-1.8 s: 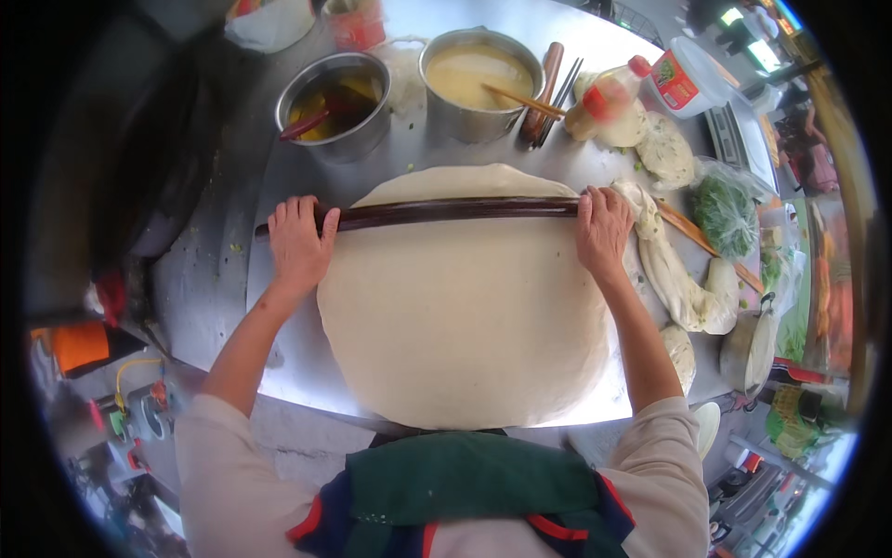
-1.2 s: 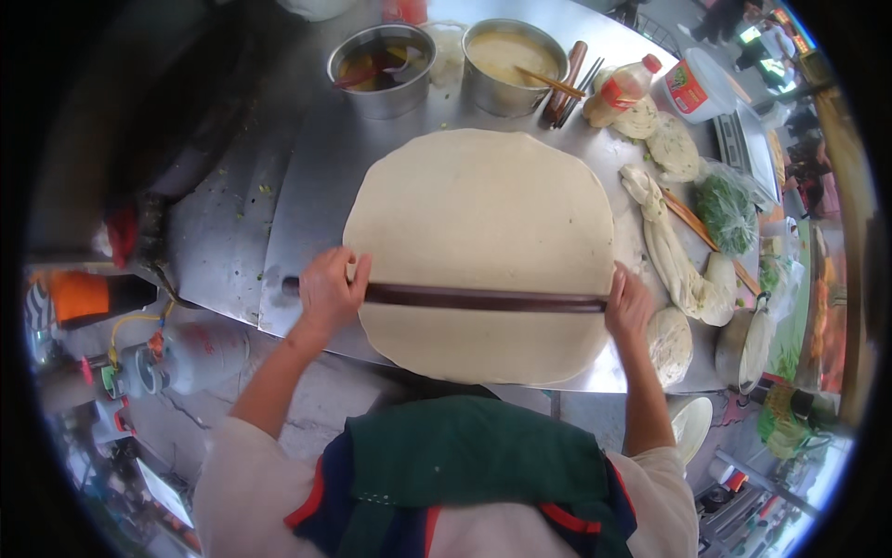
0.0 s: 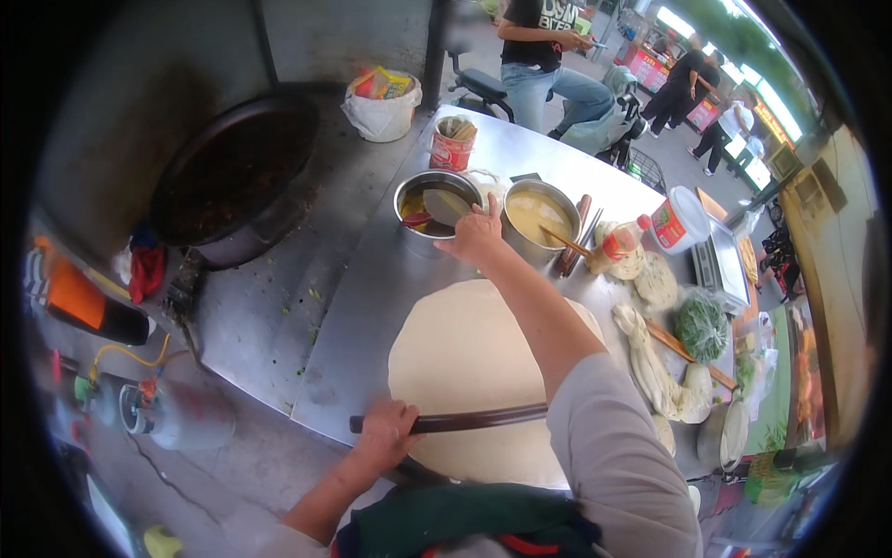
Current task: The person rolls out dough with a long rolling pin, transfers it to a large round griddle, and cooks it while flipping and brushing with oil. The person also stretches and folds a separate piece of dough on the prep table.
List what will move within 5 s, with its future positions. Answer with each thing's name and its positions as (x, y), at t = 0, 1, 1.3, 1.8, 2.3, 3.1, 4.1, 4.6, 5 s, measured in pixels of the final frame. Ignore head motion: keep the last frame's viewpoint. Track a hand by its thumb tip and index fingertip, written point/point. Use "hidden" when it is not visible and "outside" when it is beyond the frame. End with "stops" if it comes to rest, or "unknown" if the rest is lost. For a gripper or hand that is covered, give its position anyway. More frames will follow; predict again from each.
long dark wooden rolling pin: (467, 420) (527, 396) (506, 381) (509, 342) (498, 428) (510, 421) (515, 426) (506, 430) (502, 433)
large round dough sheet: (481, 377) (481, 377) (481, 377) (495, 383) (488, 375) (489, 369) (496, 365) (493, 365) (489, 370)
left hand: (420, 434)/(416, 419) (430, 382)/(438, 380) (398, 347)/(399, 350) (408, 326)/(397, 296) (391, 423)/(394, 393) (458, 477)/(474, 467) (498, 449)/(507, 414) (383, 422)/(387, 386) (371, 424)/(369, 411)
right hand: (438, 244)/(468, 230) (462, 403)/(473, 384) (550, 413)/(560, 395) (595, 374)/(606, 358) (586, 443)/(602, 422) (555, 480)/(549, 468) (522, 442)/(546, 409) (607, 443)/(617, 415) (612, 431)/(613, 425)

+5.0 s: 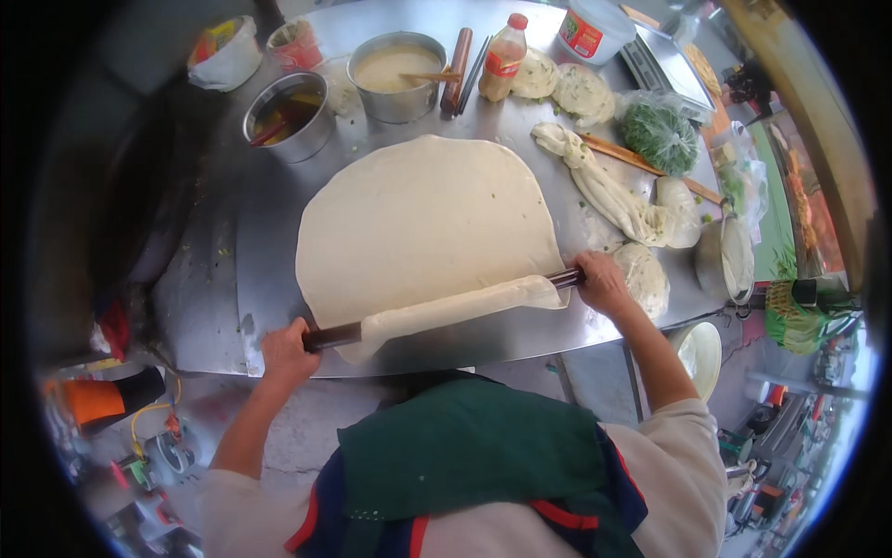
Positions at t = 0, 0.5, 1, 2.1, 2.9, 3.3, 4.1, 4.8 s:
long dark wooden rolling pin: (446, 310) (446, 292) (430, 271) (421, 206) (405, 172) (369, 147) (105, 288) (123, 153)
large round dough sheet: (429, 244) (425, 232) (414, 225) (418, 197) (408, 176) (385, 147) (140, 273) (150, 144)
left hand: (314, 350)/(307, 338) (309, 347)/(309, 338) (303, 361)/(298, 349) (286, 241)/(280, 232) (289, 207)/(291, 179) (244, 200)/(245, 188) (71, 327)/(68, 315) (86, 213)/(87, 197)
right hand: (582, 274)/(579, 266) (569, 257)/(569, 252) (563, 221)/(553, 212) (557, 191)/(552, 185) (541, 155)/(533, 140) (541, 130)/(537, 119) (174, 235)/(171, 221) (183, 100)/(180, 91)

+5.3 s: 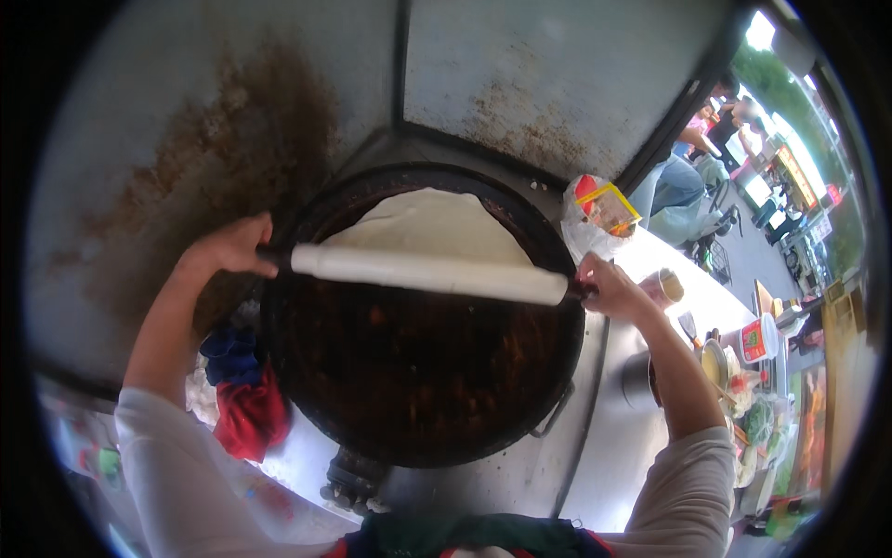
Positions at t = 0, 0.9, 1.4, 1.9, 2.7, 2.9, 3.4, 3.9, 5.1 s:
long dark wooden rolling pin: (429, 273) (425, 355) (414, 405) (454, 397) hidden hidden hidden (658, 494) (658, 494)
large round dough sheet: (429, 254) (427, 283) (420, 303) (407, 289) (407, 289) (407, 289) (421, 310) (421, 311) (408, 313)
left hand: (268, 272)/(263, 240) (251, 341)/(248, 303) (247, 383)/(242, 361) (301, 365)/(310, 359) (641, 490)/(647, 471) (664, 460)/(669, 442) (349, 236)/(350, 239) (349, 244)/(342, 226) (319, 195)/(309, 194)
right hand: (585, 305)/(585, 278) (581, 398)/(591, 371) (583, 423)/(582, 418) (583, 454)/(581, 432) (637, 484)/(642, 481) (641, 474)/(643, 470) (679, 433)/(692, 411) (608, 427)/(617, 408) (634, 444)/(641, 427)

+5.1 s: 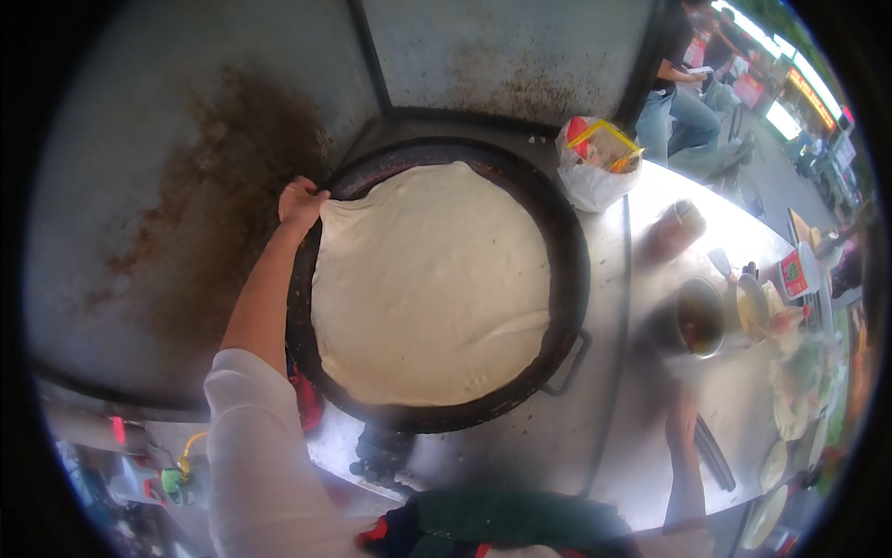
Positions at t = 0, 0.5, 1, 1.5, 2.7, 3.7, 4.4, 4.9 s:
left hand: (321, 192)/(312, 193) (379, 234)/(369, 201) (381, 245)/(378, 210) (393, 264)/(391, 222) (479, 356)/(473, 348) (436, 386)/(417, 385) (353, 335)/(345, 316) (352, 355)/(350, 342)
right hand: (675, 399)/(681, 380) (667, 344)/(674, 320) (466, 230)/(467, 193) (459, 252)/(458, 215) (520, 304)/(523, 290) (483, 366)/(488, 372) (405, 377)/(410, 387) (370, 357)/(377, 359)

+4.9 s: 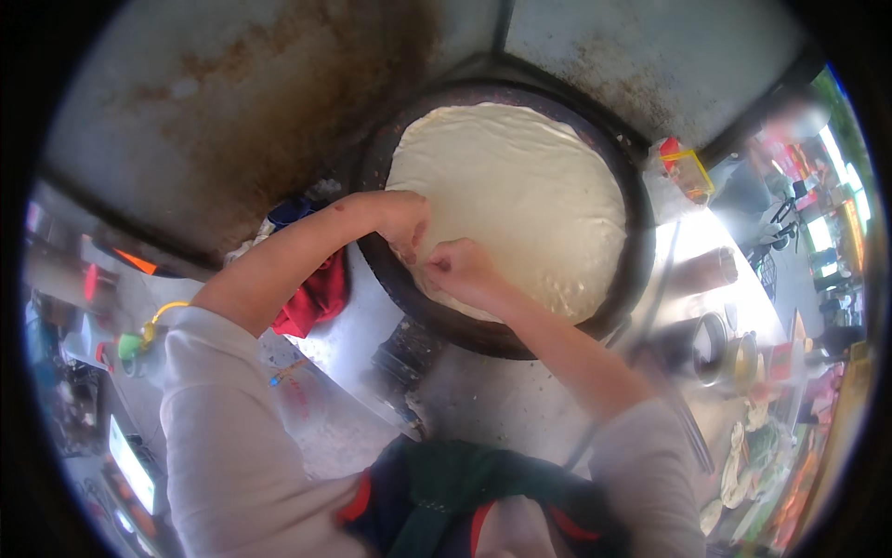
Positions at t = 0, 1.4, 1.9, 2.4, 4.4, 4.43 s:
left hand: (406, 258)/(407, 244) (418, 253)/(418, 235) (422, 280)/(416, 264) (442, 179)/(428, 183) (415, 184)/(412, 175) (405, 190)/(404, 180)
right hand: (429, 265)/(433, 270) (449, 266)/(454, 269) (470, 288)/(469, 298) (479, 319)/(486, 323) (423, 269)/(409, 229) (418, 268)/(405, 229)

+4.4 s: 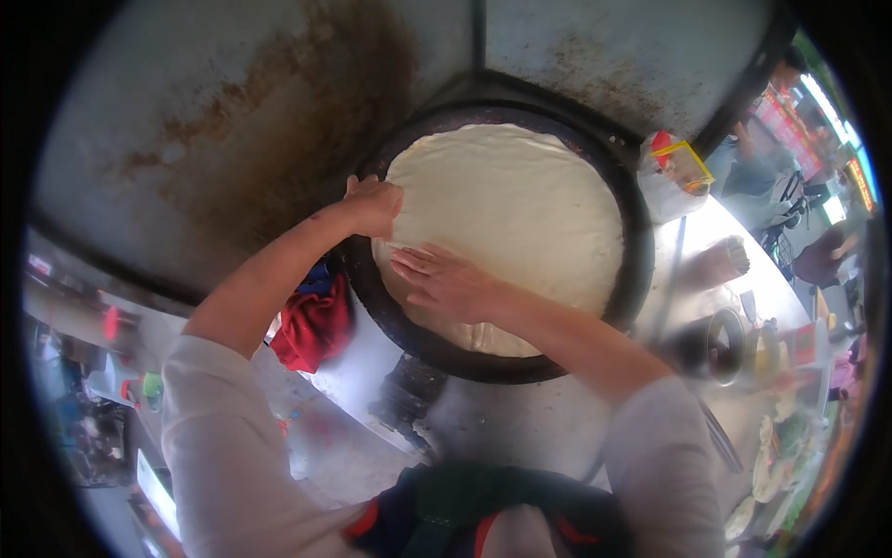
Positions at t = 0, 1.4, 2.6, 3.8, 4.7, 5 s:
long dark wooden rolling pin: (714, 430) (714, 430) (714, 430) (714, 430) (722, 432) (737, 423)
large round dough sheet: (499, 237) (506, 237) (513, 226) stops
left hand: (394, 224)/(393, 215) (469, 321)/(444, 302) (462, 466)/(462, 454) (629, 542)/(631, 531) (715, 443)/(729, 433) (741, 427)/(754, 413)
right hand: (412, 300)/(396, 263) (557, 289)/(568, 300) (587, 420)/(590, 419) outside (702, 555)/(705, 553) (754, 513)/(759, 508)

